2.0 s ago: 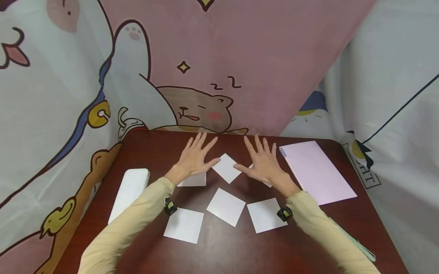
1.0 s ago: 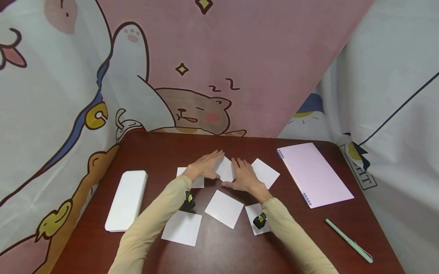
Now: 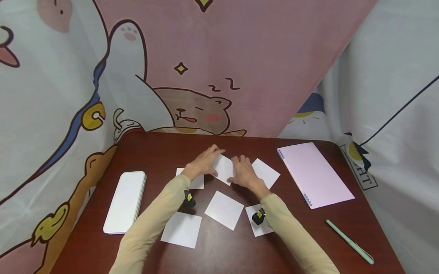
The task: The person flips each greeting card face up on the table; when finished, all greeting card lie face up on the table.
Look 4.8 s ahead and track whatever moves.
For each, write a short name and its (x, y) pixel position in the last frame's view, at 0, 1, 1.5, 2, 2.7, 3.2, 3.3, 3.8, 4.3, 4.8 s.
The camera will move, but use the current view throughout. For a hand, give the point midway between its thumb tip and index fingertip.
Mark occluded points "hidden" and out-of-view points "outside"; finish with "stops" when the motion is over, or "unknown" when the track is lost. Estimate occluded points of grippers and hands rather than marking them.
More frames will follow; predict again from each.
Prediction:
white greeting card with red calligraphy: (265, 174) (265, 174) (265, 174) (265, 174) (265, 174) (261, 174) (262, 173) (263, 174) (262, 173) (259, 166)
left hand: (226, 163) (218, 165) (219, 176) (219, 179) (231, 169) (251, 164) (254, 164) (262, 169) (260, 163) (257, 162)
right hand: (235, 170) (242, 166) (240, 176) (239, 179) (250, 172) (267, 172) (269, 173) (272, 178) (275, 167) (275, 163)

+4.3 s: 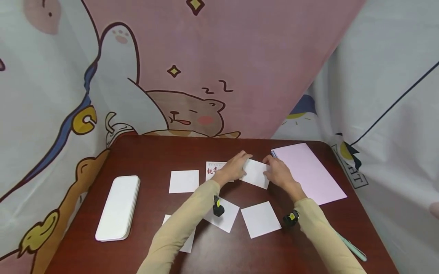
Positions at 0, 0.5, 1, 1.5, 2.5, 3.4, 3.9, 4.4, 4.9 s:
left hand: (254, 164) (252, 163) (251, 178) (247, 180) (246, 180) (201, 171) (185, 179) stops
right hand: (269, 168) (269, 163) (266, 178) (263, 181) (260, 181) (217, 165) (198, 177) (196, 180) (196, 174)

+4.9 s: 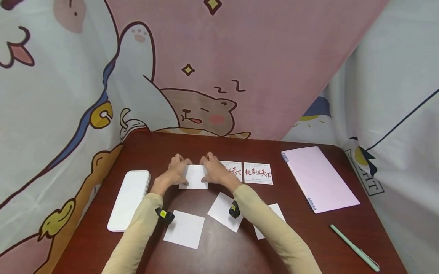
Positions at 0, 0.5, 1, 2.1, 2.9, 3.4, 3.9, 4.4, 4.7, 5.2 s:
white greeting card with red calligraphy: (194, 177) (198, 164) (200, 169) stops
white greeting card with red calligraphy: (185, 229) (185, 229) (185, 229) (185, 229) (184, 229) (186, 222) (187, 219) (191, 194) stops
left hand: (195, 175) (197, 163) (196, 175) (196, 175) (182, 223) (183, 222) (186, 216) (188, 192) (187, 198) (189, 202)
right hand: (205, 173) (211, 164) (210, 178) (210, 177) (197, 217) (199, 221) (201, 214) (206, 193) (205, 201) (206, 205)

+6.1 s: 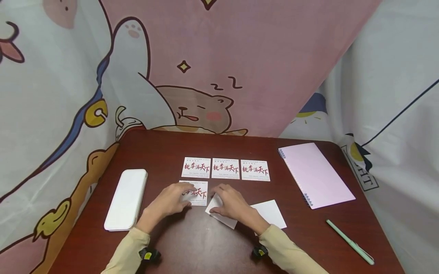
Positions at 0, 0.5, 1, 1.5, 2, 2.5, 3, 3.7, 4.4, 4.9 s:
white greeting card with red calligraphy: (222, 211) (223, 208) (224, 209) (228, 203) (228, 195) (226, 194) stops
left hand: (198, 197) (223, 204) (227, 207) (228, 193) (225, 201) (225, 205) (224, 203) (226, 204) (250, 205) (264, 217)
right hand: (215, 204) (234, 212) (234, 209) (242, 194) (241, 202) (238, 203) (237, 203) (239, 201) (263, 211) (275, 216)

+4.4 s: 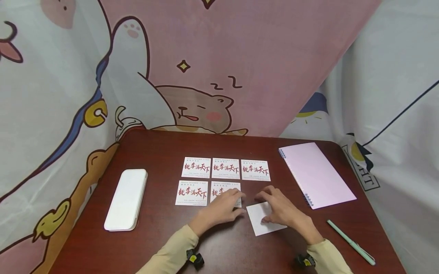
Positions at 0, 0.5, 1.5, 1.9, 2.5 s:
white greeting card with red calligraphy: (265, 218) (266, 217) (265, 196) (260, 197) (259, 194)
left hand: (250, 205) (264, 217) (260, 200) (258, 207) (256, 207)
right hand: (264, 211) (275, 216) (282, 197) (278, 206) (274, 204)

